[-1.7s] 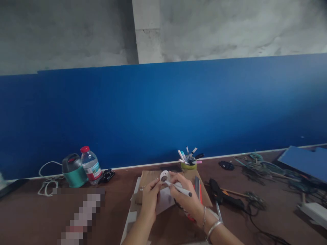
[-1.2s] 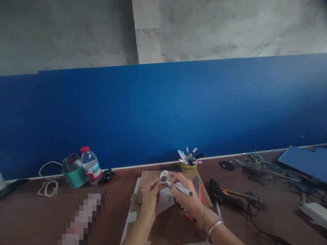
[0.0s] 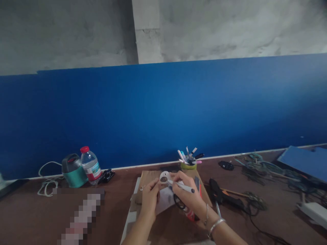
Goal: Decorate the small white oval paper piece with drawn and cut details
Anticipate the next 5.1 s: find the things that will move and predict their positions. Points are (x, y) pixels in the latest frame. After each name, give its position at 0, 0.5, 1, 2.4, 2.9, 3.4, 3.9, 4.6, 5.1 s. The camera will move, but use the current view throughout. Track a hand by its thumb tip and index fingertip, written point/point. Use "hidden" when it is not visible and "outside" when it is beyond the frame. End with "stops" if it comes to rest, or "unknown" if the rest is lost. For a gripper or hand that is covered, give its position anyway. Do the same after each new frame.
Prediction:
white marker pen with black end: (182, 186) (182, 186) (183, 178) (176, 193) (174, 192) stops
right hand: (176, 184)/(176, 186) (177, 183)/(177, 186) (174, 180)/(174, 169) (173, 190)/(170, 189) (171, 191)/(169, 189) (171, 190)/(168, 189) stops

